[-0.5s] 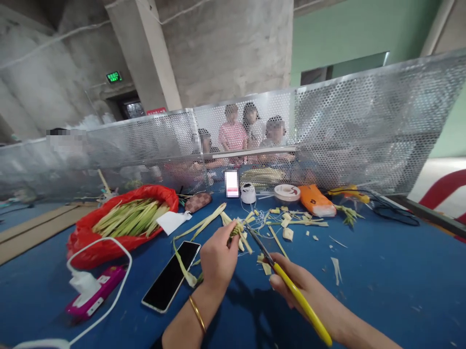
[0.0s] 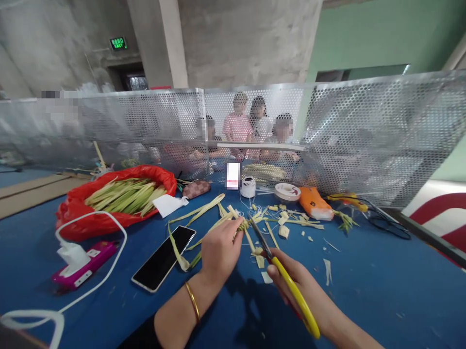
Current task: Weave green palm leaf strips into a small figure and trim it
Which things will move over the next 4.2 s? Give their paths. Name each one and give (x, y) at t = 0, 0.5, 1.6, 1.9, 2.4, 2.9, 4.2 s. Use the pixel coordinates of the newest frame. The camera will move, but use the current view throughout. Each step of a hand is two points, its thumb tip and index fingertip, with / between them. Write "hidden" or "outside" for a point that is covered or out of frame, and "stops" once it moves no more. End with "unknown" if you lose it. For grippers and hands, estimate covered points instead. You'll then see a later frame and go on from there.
scissors with red and yellow handles: (275, 264) (277, 265) (281, 271) (280, 270) (279, 269) (284, 261) (295, 271)
woven palm leaf figure: (241, 227) (240, 229) (236, 242) (235, 242) (235, 240) (241, 231) (240, 232)
left hand: (237, 230)/(244, 217) (242, 226)/(242, 222) (248, 235)/(248, 239) (247, 234)/(248, 237) (248, 232)/(247, 236) (249, 230)/(250, 226) (245, 238)/(246, 239)
right hand: (263, 263)/(258, 260) (263, 268)/(262, 263) (270, 276)/(270, 272) (269, 275)/(269, 273) (266, 273)/(267, 269) (272, 263)/(272, 245) (298, 275)/(279, 253)

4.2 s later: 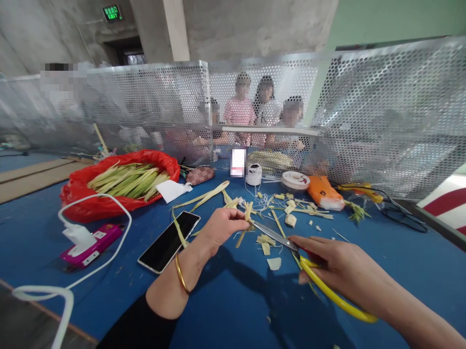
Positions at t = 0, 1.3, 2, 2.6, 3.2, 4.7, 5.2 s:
scissors with red and yellow handles: (302, 260) hidden (303, 239) (307, 240) (309, 241) (308, 255) (308, 254)
woven palm leaf figure: (245, 219) (246, 215) (269, 241) (278, 252) (283, 257) (248, 215) (248, 215)
left hand: (251, 225)/(252, 226) (250, 215)/(249, 212) (276, 240)/(270, 233) (292, 254)/(282, 247) (295, 259)/(291, 255) (251, 211)/(247, 206) (250, 210)/(249, 208)

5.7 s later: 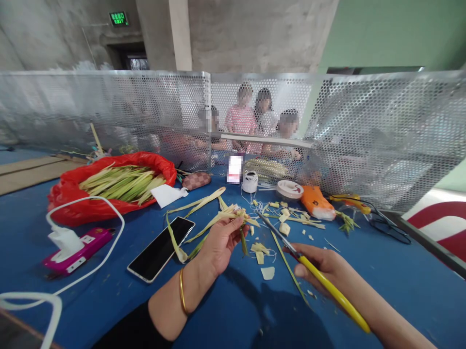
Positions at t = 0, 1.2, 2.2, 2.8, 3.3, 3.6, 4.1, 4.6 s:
scissors with red and yellow handles: (304, 262) (301, 270) (303, 251) (313, 258) stops
woven palm leaf figure: (242, 223) (252, 235) (257, 234) (272, 250) (270, 249) (265, 245) stops
left hand: (246, 217)/(244, 216) (262, 234)/(267, 239) (261, 239)/(259, 231) (279, 252)/(275, 248) (277, 248)/(273, 246) (273, 244)/(269, 244) (278, 250)/(271, 255) (276, 248)/(269, 250)
right hand: (287, 268)/(281, 259) (286, 282)/(281, 271) (311, 256)/(302, 242) (279, 248)/(282, 256) (278, 246)/(279, 252) (275, 247)/(277, 255) (271, 261)/(274, 276) (267, 259)/(269, 277)

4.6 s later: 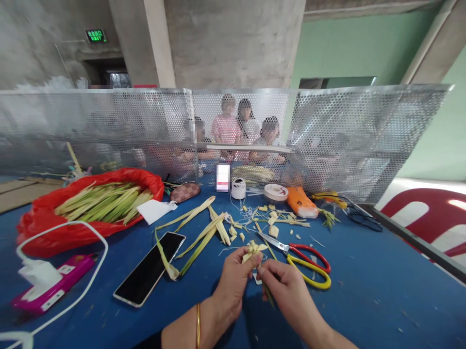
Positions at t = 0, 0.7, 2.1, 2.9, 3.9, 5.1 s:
woven palm leaf figure: (255, 253) (259, 260) (261, 262) (255, 261) (256, 256) (259, 256)
left hand: (264, 253)/(259, 256) (264, 254)/(259, 255) (264, 255)/(261, 259) (254, 245)/(251, 255) (261, 250)/(256, 251) (271, 265)/(266, 259)
right hand: (257, 265)/(261, 283) (256, 265)/(261, 287) (254, 263)/(261, 280) (258, 270)/(261, 269) (260, 267)/(266, 271) (261, 265)/(269, 273)

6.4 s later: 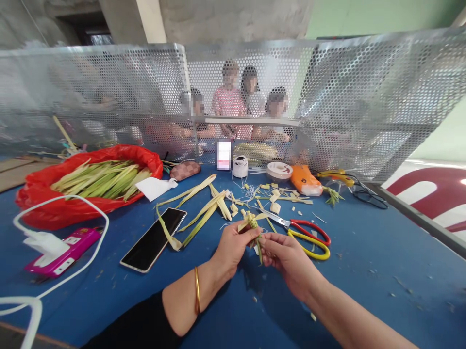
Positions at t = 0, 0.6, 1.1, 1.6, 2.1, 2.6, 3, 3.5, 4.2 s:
woven palm leaf figure: (254, 229) (253, 228) (262, 235) (265, 234) (263, 233) (264, 234) (265, 232) (266, 230) (265, 237)
left hand: (265, 228)/(259, 235) (264, 230)/(256, 236) (275, 239)/(273, 238) (277, 241)/(280, 244) (265, 239)/(274, 248) (264, 224)/(261, 227) (265, 228)/(259, 230) (263, 224)/(261, 230) (267, 231)/(261, 231)
right hand: (256, 238)/(260, 247) (253, 244)/(263, 259) (262, 230)/(256, 233) (265, 230)/(264, 235) (264, 231)/(266, 241) (263, 229)/(260, 232) (262, 231)/(259, 233) (265, 229)/(263, 230) (252, 242)/(258, 241)

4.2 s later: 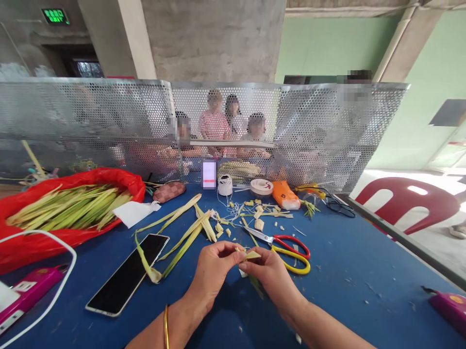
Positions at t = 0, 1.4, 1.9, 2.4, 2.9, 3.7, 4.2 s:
woven palm leaf figure: (248, 259) (238, 251) (238, 249) (239, 249) (238, 246) (280, 213) (317, 215)
left hand: (249, 252)/(244, 252) (245, 251)/(241, 255) (243, 249)/(241, 252) (242, 246)/(241, 249) (232, 234)/(237, 242) (240, 242)/(242, 250) (246, 248)/(247, 255)
right hand: (236, 266)/(242, 263) (237, 258)/(239, 276) (237, 257)/(240, 274) (240, 252)/(239, 267) (240, 253)/(241, 262) (280, 219)/(281, 223) (317, 216)/(315, 220)

